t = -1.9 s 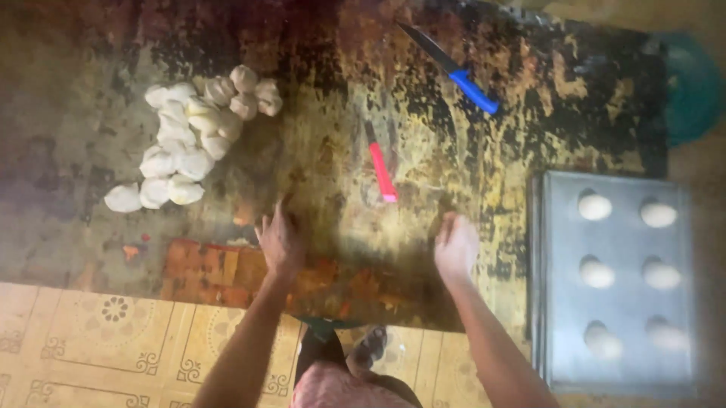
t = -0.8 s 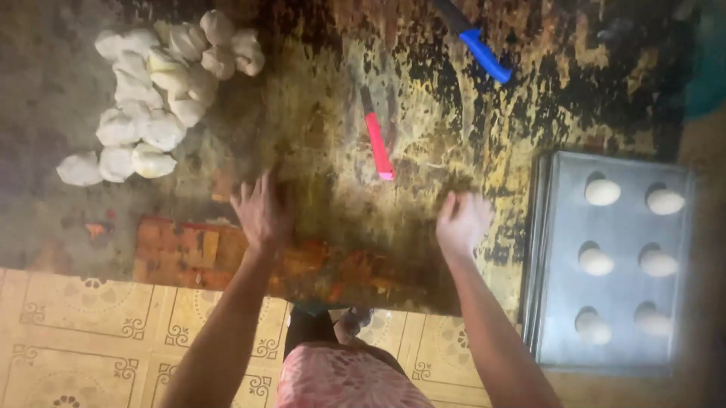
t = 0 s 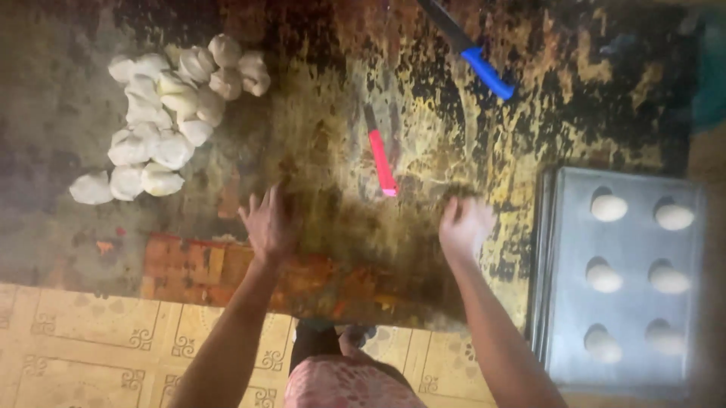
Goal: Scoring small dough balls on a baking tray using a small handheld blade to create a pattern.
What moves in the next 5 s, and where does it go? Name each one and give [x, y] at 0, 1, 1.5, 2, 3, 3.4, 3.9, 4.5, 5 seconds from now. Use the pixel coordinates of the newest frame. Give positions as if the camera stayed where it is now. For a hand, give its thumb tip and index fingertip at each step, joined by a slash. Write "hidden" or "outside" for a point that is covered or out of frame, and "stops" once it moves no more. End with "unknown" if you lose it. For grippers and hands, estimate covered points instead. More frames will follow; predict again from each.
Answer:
small red-handled knife: [380, 153] [380, 153] [380, 153] [380, 153] [380, 153] [380, 153] [418, 181] [648, 230] [644, 264]
round dough ball: hidden hidden hidden [315, 180] [640, 251] stops
left hand: [298, 204]/[283, 187] [305, 199]/[296, 175] [307, 200]/[300, 188] [323, 179]/[321, 165] [652, 269]/[659, 237] [453, 285]/[449, 260] [402, 284]/[402, 256] [616, 223]/[624, 203] [620, 225]/[615, 209]
right hand: [451, 200]/[456, 209] [449, 183]/[450, 192] [442, 179]/[449, 184] [440, 151]/[443, 150] [658, 314]/[675, 302] [537, 266]/[535, 254] [417, 194]/[414, 184] [643, 246]/[650, 219] [638, 275]/[637, 252]

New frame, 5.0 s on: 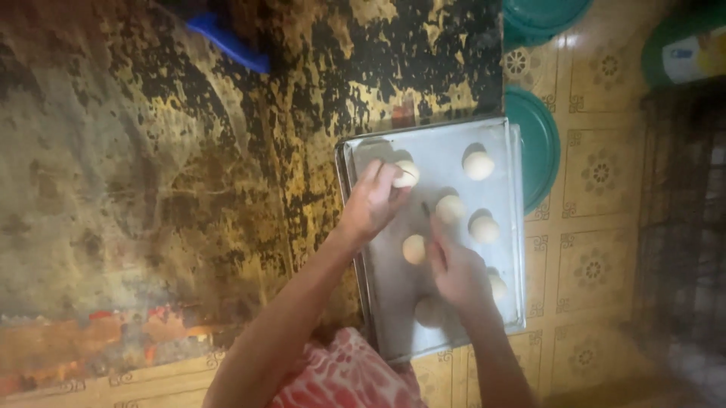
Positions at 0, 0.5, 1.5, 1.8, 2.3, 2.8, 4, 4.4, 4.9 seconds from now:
small red-handled knife: [432, 227] [433, 210] [473, 229] [491, 261] [502, 228] [511, 201] [511, 191] [515, 228] [433, 256]
left hand: [408, 188]/[400, 171] [408, 190]/[396, 171] [454, 223]/[452, 200] [451, 225]/[444, 206] [458, 213]/[458, 187] [479, 178]/[474, 157] [485, 179]/[469, 161] [467, 192]/[461, 165] [419, 262]/[417, 240]
right hand: [426, 241]/[426, 214] [431, 229]/[430, 203] [472, 250]/[475, 223] [486, 274]/[485, 249] [501, 256]/[503, 228] [509, 222]/[507, 198] [513, 212]/[512, 185] [509, 249]/[509, 228] [439, 280]/[438, 257]

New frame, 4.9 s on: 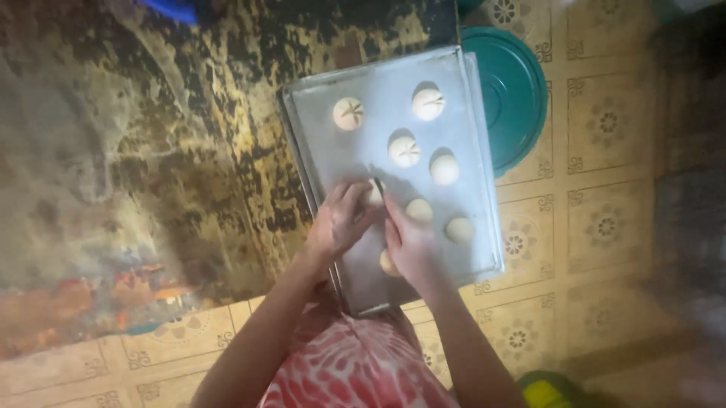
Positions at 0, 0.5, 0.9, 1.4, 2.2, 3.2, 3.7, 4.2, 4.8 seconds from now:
small red-handled knife: [385, 201] [377, 191] [388, 207] [430, 230] [463, 263] [491, 213] [495, 212] [499, 225] [409, 275]
left hand: [375, 210]/[371, 187] [376, 210]/[370, 186] [382, 216]/[368, 191] [406, 237]/[404, 215] [426, 235]/[415, 220] [446, 184]/[442, 169] [455, 187]/[442, 171] [443, 200]/[435, 168] [395, 275]/[393, 259]
right hand: [392, 224]/[389, 200] [385, 224]/[377, 198] [390, 229]/[385, 204] [432, 255]/[430, 231] [457, 285]/[453, 259] [492, 234]/[483, 211] [493, 233]/[487, 205] [496, 247]/[493, 222] [418, 299]/[409, 280]

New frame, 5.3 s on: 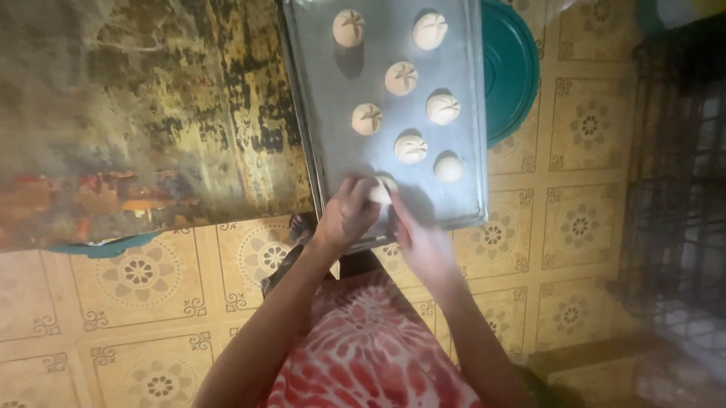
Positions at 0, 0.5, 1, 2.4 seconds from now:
small red-handled knife: [392, 202] [402, 217] [468, 172] [500, 188]
left hand: [376, 204]/[374, 184] [381, 205]/[375, 185] [452, 187]/[453, 162] [375, 212]/[361, 196]
right hand: [396, 226]/[386, 200] [407, 237]/[399, 211] [471, 195]/[465, 171] [495, 199]/[496, 184]

